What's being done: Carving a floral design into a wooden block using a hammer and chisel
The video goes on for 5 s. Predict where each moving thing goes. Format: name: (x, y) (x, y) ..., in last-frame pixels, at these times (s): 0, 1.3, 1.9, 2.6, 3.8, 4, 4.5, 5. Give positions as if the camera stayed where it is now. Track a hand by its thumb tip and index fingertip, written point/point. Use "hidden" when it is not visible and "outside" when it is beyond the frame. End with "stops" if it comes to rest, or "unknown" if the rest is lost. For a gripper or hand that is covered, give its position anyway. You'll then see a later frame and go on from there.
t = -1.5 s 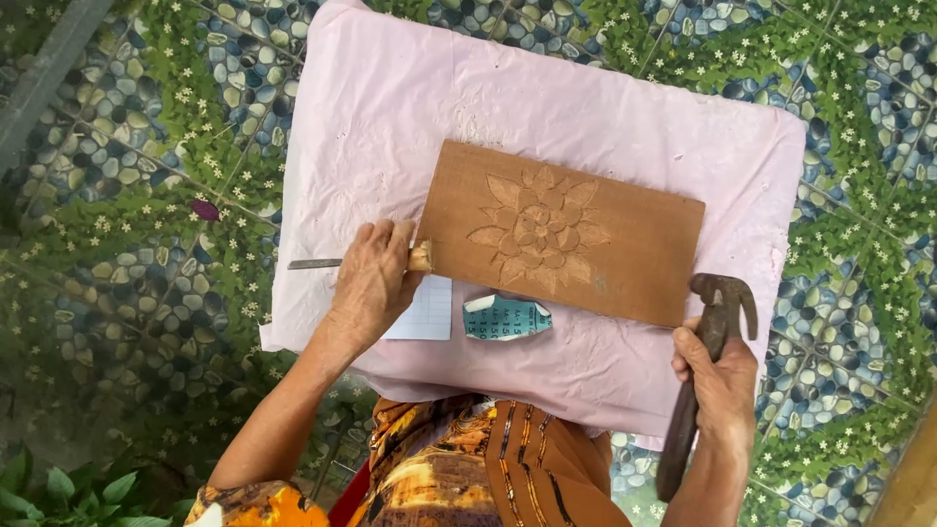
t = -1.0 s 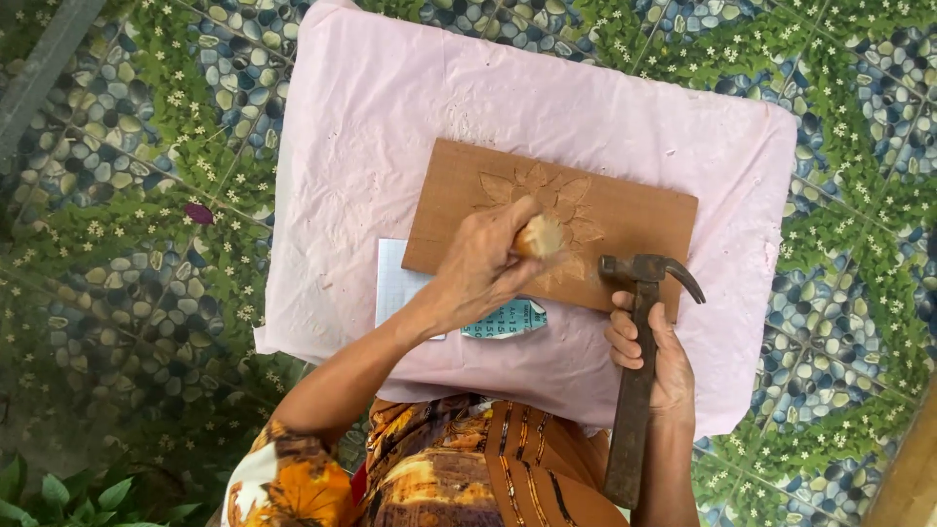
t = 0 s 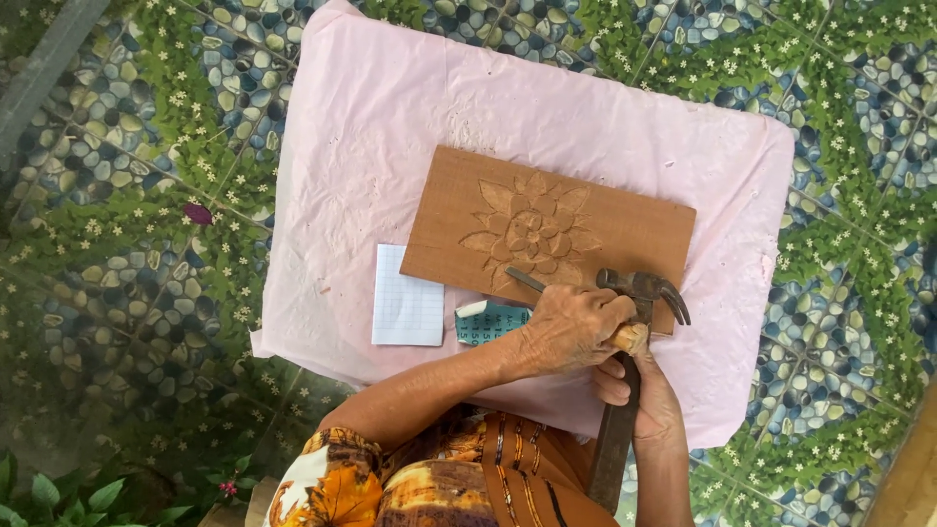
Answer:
wooden-handled chisel: (572, 307) (576, 291) (573, 287) (576, 299) (565, 305) (563, 304) (561, 298) (562, 307)
claw hammer: (627, 373) (697, 402) (690, 392) (701, 412) (677, 419) (666, 415) (686, 414) (672, 418)
left hand: (629, 329)/(614, 319) (632, 289)/(617, 294) (627, 285)/(615, 288) (631, 305)/(618, 306) (619, 308)/(605, 315) (631, 317)/(606, 313) (618, 308)/(605, 305) (617, 315)/(604, 318)
right hand: (638, 336)/(614, 341) (658, 407)/(653, 402) (658, 393)/(652, 387) (667, 412)/(659, 405) (644, 423)/(636, 420) (634, 425)/(628, 421) (653, 419)/(647, 410) (641, 424)/(630, 421)

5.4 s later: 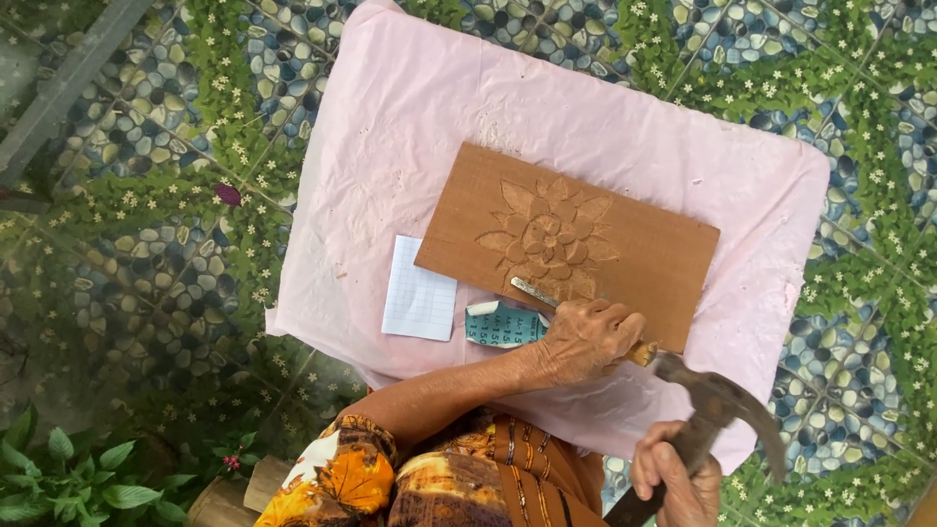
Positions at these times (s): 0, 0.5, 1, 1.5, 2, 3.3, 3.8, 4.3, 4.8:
claw hammer: (691, 442) (674, 433) (692, 431) (672, 425) (694, 429) (669, 429) (660, 430) (680, 442) (653, 438)
left hand: (635, 331)/(623, 330) (634, 326)/(618, 322) (634, 315)/(622, 318) (642, 323)/(623, 316) (642, 315)/(619, 314) (635, 331)/(623, 322) (630, 322)/(613, 319) (624, 341)/(617, 336) (632, 350)/(612, 335)
right hand: (658, 448)/(647, 445) (641, 440)/(637, 436) (674, 434)/(652, 432) (642, 428)/(636, 431) (674, 435)/(661, 433) (639, 434)/(636, 433) (632, 433)/(626, 432) (647, 443)/(641, 445) (625, 446)/(619, 447)

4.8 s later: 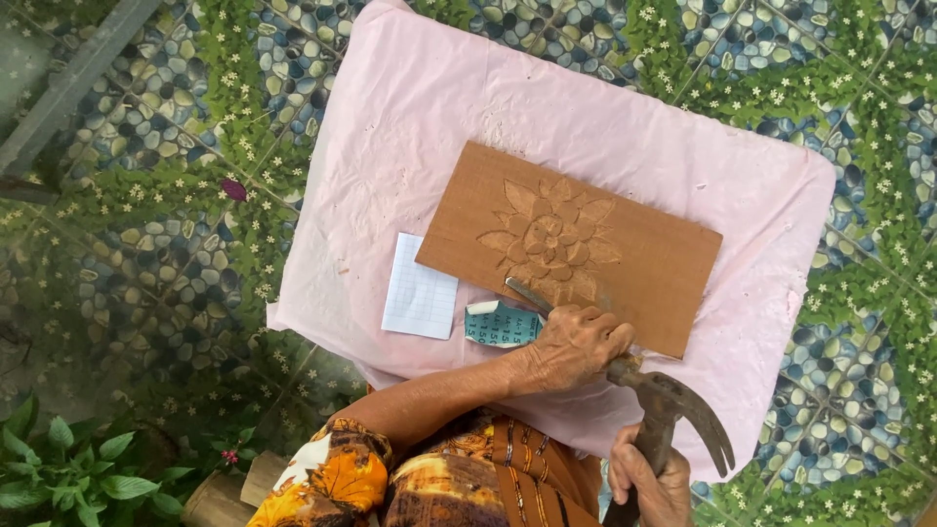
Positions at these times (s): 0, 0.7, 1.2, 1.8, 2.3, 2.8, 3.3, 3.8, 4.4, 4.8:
wooden-handled chisel: (568, 322) (573, 321) (608, 312) (607, 296) (604, 294) (599, 290) stops
claw hammer: (653, 441) (688, 445) (731, 436) (722, 427) (717, 418) (713, 410) (697, 403) (715, 403) (711, 410) (719, 412)
left hand: (633, 353)/(613, 338) (631, 329)/(614, 333) (670, 348)/(658, 328) (674, 308)/(656, 303) (668, 296)/(651, 301) (656, 290)/(650, 294) (653, 286)/(644, 291) (647, 285)/(643, 287) (654, 291)/(645, 294) (653, 299)/(647, 296)
right hand: (625, 448)/(619, 450) (655, 451)/(649, 446) (715, 441)/(716, 407) (699, 427)/(704, 404) (694, 416)/(697, 395) (692, 410)/(694, 390) (675, 400)/(675, 384) (697, 402)/(695, 386) (695, 407)/(691, 391) (695, 412)/(697, 398)

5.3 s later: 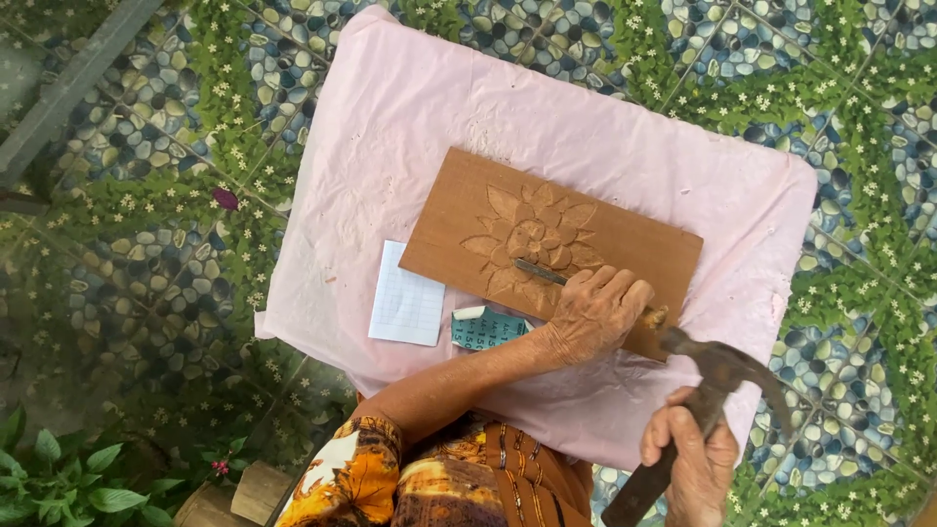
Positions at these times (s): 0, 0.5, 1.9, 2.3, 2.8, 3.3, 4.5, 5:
wooden-handled chisel: (589, 291) (584, 291) (389, 242) (406, 250) (535, 239) (627, 279) (616, 276) (609, 278)
claw hammer: (697, 414) (680, 403) (686, 357) (704, 366) (672, 386) (662, 388) (718, 398) (725, 402)
left hand: (641, 293)/(637, 294) (645, 294)/(633, 294) (441, 238)/(432, 219) (459, 246)/(446, 229) (588, 238)/(584, 235) (673, 317)/(674, 294) (679, 285)/(659, 281) (661, 285)/(651, 289)
right hand: (676, 413)/(672, 398) (657, 403)/(656, 390) (666, 356)/(688, 350) (678, 357)/(695, 357) (699, 365)/(659, 354) (664, 352)/(651, 349) (707, 388)/(701, 378) (715, 393)/(707, 384)

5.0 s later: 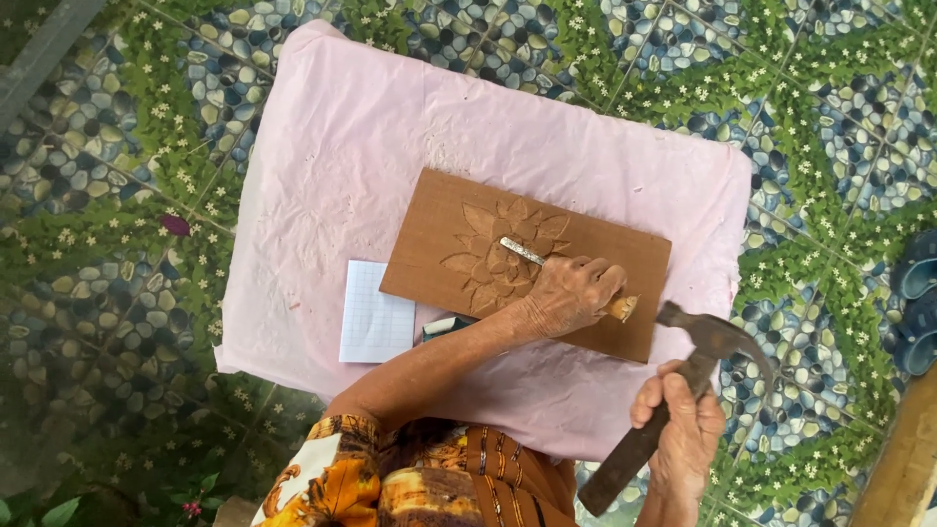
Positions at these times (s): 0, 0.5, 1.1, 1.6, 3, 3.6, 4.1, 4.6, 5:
wooden-handled chisel: (568, 275) (560, 282) (554, 286) (547, 284) (365, 268) (494, 183) (497, 187) (507, 193) (519, 212)
claw hammer: (685, 385) (653, 393) (642, 411) (658, 414) (689, 373) (628, 353) (625, 350) (623, 347) (651, 312)
left hand: (617, 278)/(608, 282) (604, 299)/(597, 292) (600, 306)/(593, 300) (597, 312)/(582, 302) (422, 264)/(403, 248) (510, 162)/(514, 152) (511, 162)/(517, 154) (538, 189)/(528, 167) (554, 230)/(542, 191)
right hand: (675, 378)/(668, 370) (639, 391)/(634, 380) (624, 403)/(620, 395) (638, 407)/(632, 407) (667, 363)/(680, 351) (619, 322)/(611, 311) (614, 321)/(606, 310) (612, 319)/(603, 310) (636, 291)/(631, 272)

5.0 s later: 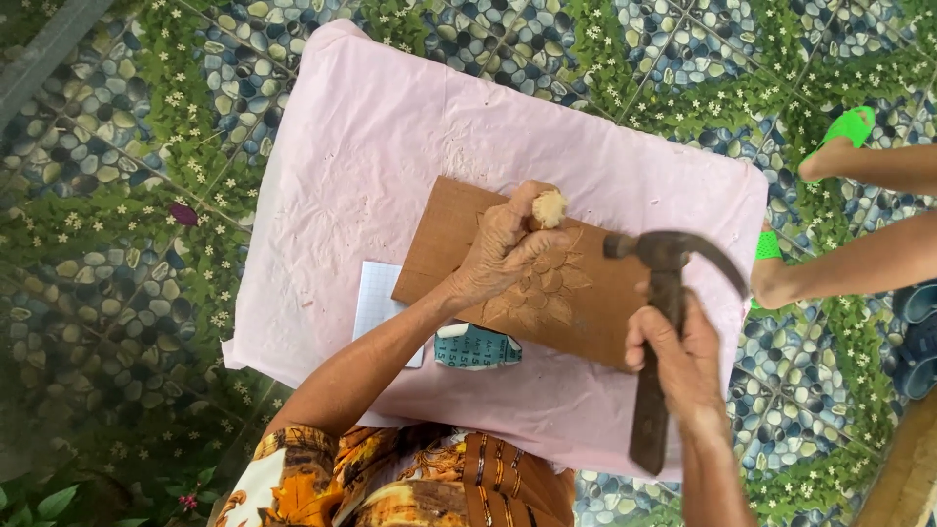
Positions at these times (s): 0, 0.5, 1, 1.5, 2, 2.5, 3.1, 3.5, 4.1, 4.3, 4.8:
wooden-handled chisel: (533, 222) (525, 225) (522, 219) (506, 202) (513, 212) (519, 220) (520, 218) (515, 216) (596, 285) (599, 293) (591, 295)
claw hammer: (660, 329) (668, 251) (631, 218) (684, 214) (693, 241) (630, 228) (619, 212) (673, 249) (786, 338) (780, 360) (721, 415)
left hand: (567, 242)/(557, 203) (564, 239)/(550, 228) (553, 227)/(548, 209) (530, 207)/(525, 183) (542, 220)/(534, 202) (553, 231)/(543, 213) (546, 226)/(536, 207) (545, 226)/(536, 197) (650, 324)/(656, 296) (647, 313)/(655, 308) (636, 335)/(641, 309)
right hand: (646, 307)/(642, 287) (631, 268)/(624, 205) (604, 237)/(595, 216) (640, 215)/(638, 211) (651, 251)/(654, 229) (606, 247)/(597, 228) (582, 227)/(568, 188) (640, 265)/(625, 236) (820, 322)/(763, 296) (817, 351)/(764, 324) (749, 405)/(710, 382)

